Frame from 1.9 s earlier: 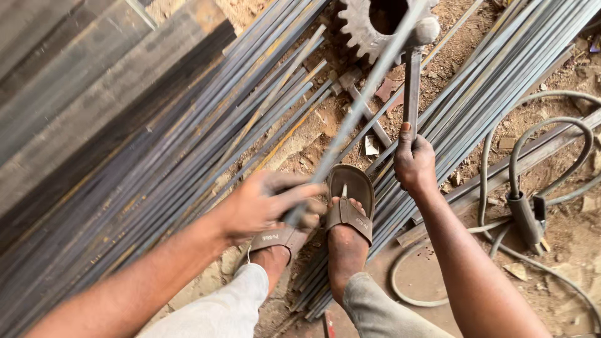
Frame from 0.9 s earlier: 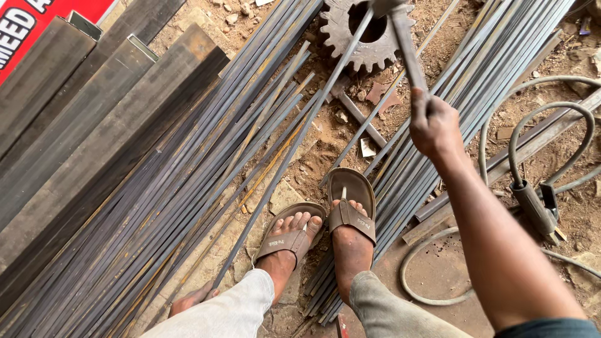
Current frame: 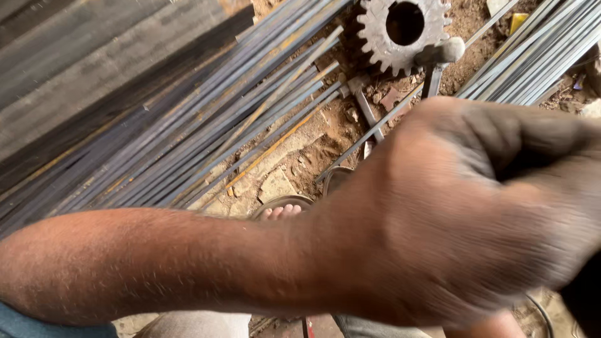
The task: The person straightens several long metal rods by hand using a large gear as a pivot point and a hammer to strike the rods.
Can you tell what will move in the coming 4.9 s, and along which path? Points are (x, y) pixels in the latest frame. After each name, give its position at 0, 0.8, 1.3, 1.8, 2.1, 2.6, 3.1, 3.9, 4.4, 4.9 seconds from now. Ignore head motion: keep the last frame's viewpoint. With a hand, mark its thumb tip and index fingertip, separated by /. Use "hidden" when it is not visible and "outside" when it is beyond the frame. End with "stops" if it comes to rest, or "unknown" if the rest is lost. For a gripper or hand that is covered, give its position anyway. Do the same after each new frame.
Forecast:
metal-handled hammer: (433, 81) (431, 100) (448, 104) (508, 54) (454, 104) (446, 136) (423, 105) (425, 104) (440, 110) outside
long gray metal rod: (361, 112) (407, 118) (328, 124) (313, 136) (319, 119) (542, 97) hidden hidden (401, 88) (398, 83)
left hand: (551, 193)/(567, 233) (362, 190)/(377, 195) (266, 233)/(257, 226) (322, 221)/(305, 204) (314, 221)/(303, 205) (447, 204)/(422, 201) outside (570, 174)/(600, 196) (351, 159)/(357, 165) (338, 160)/(339, 164)
right hand: (391, 160)/(382, 168) (416, 141)/(406, 158) (434, 147)/(420, 170) (485, 96)/(461, 114) (437, 147)/(435, 143) (424, 174)/(424, 170) (425, 182)/(419, 183) (429, 166)/(418, 179) (429, 152)/(414, 172) (549, 125)/(511, 129)

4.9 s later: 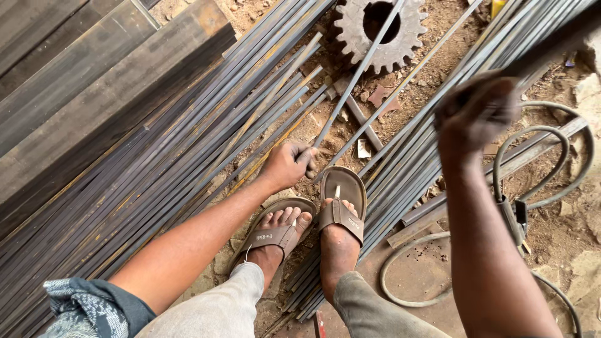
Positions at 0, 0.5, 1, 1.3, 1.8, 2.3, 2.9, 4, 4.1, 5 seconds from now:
metal-handled hammer: (549, 47) (404, 94) (399, 90) (392, 97) (394, 90) (399, 103) (485, 48) (406, 86) (405, 86) (400, 91)
long gray metal rod: (359, 73) (361, 81) (379, 85) (394, 88) (435, 98) (310, 104) (293, 131) (474, 90) (556, 219) (403, 102)
left hand: (315, 152)/(318, 155) (329, 159)/(332, 166) (435, 166)/(452, 176) (438, 165)/(457, 182) (380, 172)/(410, 196) (297, 211)/(287, 200) (309, 214)/(295, 202) (433, 195)/(423, 211) (495, 199)/(469, 215) (368, 184)/(377, 209)
right hand: (485, 92)/(458, 100) (396, 129)/(393, 153) (377, 142)/(364, 156) (376, 135)/(364, 151) (380, 131)/(371, 150) (389, 136)/(386, 160) (453, 98)/(431, 110) (393, 134)/(392, 158) stops

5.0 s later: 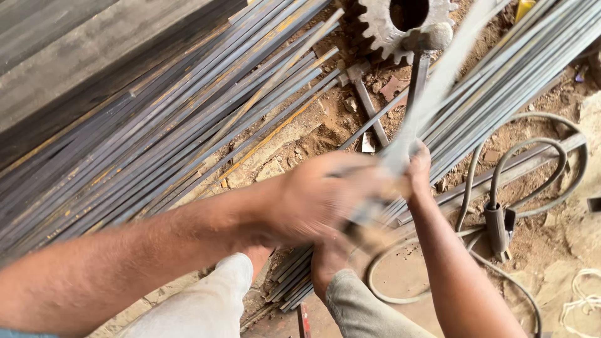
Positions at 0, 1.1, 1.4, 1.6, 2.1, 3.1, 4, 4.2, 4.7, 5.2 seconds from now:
metal-handled hammer: (417, 86) (494, 66) (436, 80) (432, 82) (455, 92) (446, 99) (499, 102) (448, 108) (439, 129) (453, 83)
long gray metal rod: (434, 94) (351, 95) (331, 72) (275, 105) (273, 169) stops
long gray metal rod with rust marks: (399, 98) (399, 98) (399, 98) (399, 98) (399, 98) (399, 98) (374, 57) (384, 72) (481, 102) outside
left hand: (381, 182)/(385, 211) (251, 204)/(244, 209) (289, 207)/(300, 189) (290, 199)/(292, 183) (250, 179)/(239, 153) (333, 165)/(327, 156) (311, 97)/(302, 97) (310, 138)/(317, 130) (432, 233)/(426, 227) unknown
right hand: (402, 128)/(396, 152) (469, 112)/(453, 135) (424, 118)/(411, 135) (422, 130)/(421, 129) (437, 127)/(424, 155) (432, 128)/(422, 155) (476, 144)/(455, 167) (434, 144)/(420, 166) (418, 157)/(409, 181) (427, 185)/(414, 205)

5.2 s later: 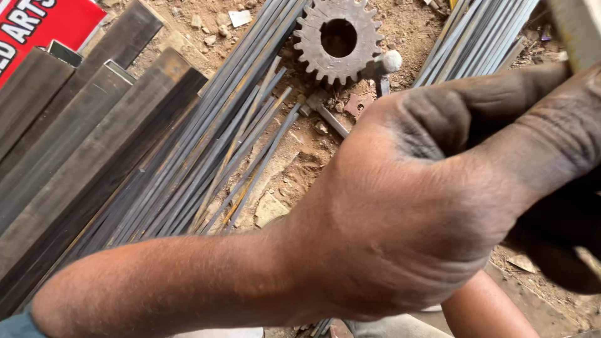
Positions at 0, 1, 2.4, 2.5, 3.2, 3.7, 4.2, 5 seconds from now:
metal-handled hammer: (383, 86) (383, 112) (441, 60) (482, 43) (370, 108) (352, 70) (373, 61) (502, 48)
long gray metal rod with rust marks: (578, 33) (492, 15) (304, 117) (303, 122) (322, 90) (544, 86) (489, 106) (307, 130)
left hand: (550, 105)/(600, 176) (429, 38)/(436, 141) (244, 240)/(238, 263) (240, 249)/(234, 272) (290, 178)/(296, 184) (409, 39)/(419, 74) (383, 74)/(416, 94) (251, 254)/(249, 263)
right hand: (398, 178)/(397, 200) (378, 160)/(381, 184) (424, 110)/(413, 133) (468, 93)/(435, 115) (372, 143)/(372, 165) (369, 160)/(370, 153) (378, 158)/(374, 154) (464, 108)/(423, 118)

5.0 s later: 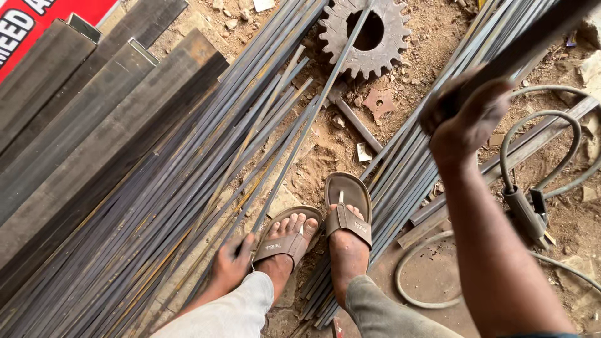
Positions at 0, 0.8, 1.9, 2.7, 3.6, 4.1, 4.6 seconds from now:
metal-handled hammer: (531, 42) (381, 110) (374, 90) (538, 45) (387, 103) (386, 96) (385, 97)
long gray metal rod with rust marks: (315, 115) (343, 77) hidden (322, 115) (393, 98) hidden hidden
left hand: (251, 236)/(248, 244) (305, 172)/(312, 179) unknown
right hand: (484, 102)/(440, 109) (382, 143)/(383, 168) (393, 152)/(390, 173) (494, 92)/(454, 95) (385, 149)/(386, 160) (387, 145)/(387, 162) (386, 143)/(385, 163)

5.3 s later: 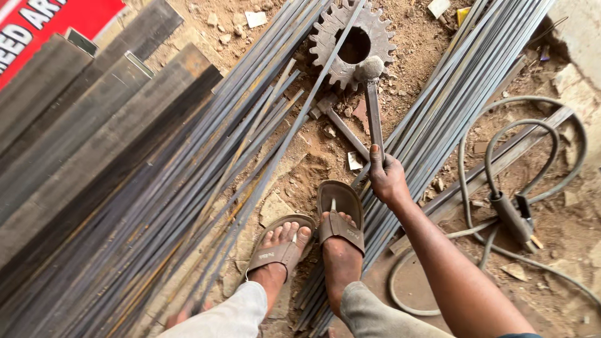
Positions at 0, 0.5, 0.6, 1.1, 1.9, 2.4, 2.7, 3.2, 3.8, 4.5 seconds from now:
metal-handled hammer: (373, 115) (377, 111) (380, 112) (484, 46) (388, 105) (391, 99) (391, 156) (386, 121) (382, 81) (481, 36)
long gray metal rod with rust marks: (293, 131) (307, 113) (307, 114) (302, 131) (312, 88) (384, 31) outside outside (446, 60) (337, 78)
left hand: (310, 236)/(297, 222) (290, 167)/(289, 181) (280, 181)/(277, 202) (234, 248)/(230, 264) (299, 129)/(289, 119) (349, 139)/(346, 145) (597, 16)/(555, 85) outside (428, 77)/(468, 113) (303, 167)/(303, 167)
right hand: (372, 146)/(373, 171) (378, 146)/(377, 172) (381, 146)/(380, 172) (459, 89)/(428, 110) (390, 138)/(388, 165) (392, 133)/(388, 163) (385, 143)/(384, 139) (374, 150)/(372, 144) (378, 148)/(376, 147) (448, 92)/(416, 98)

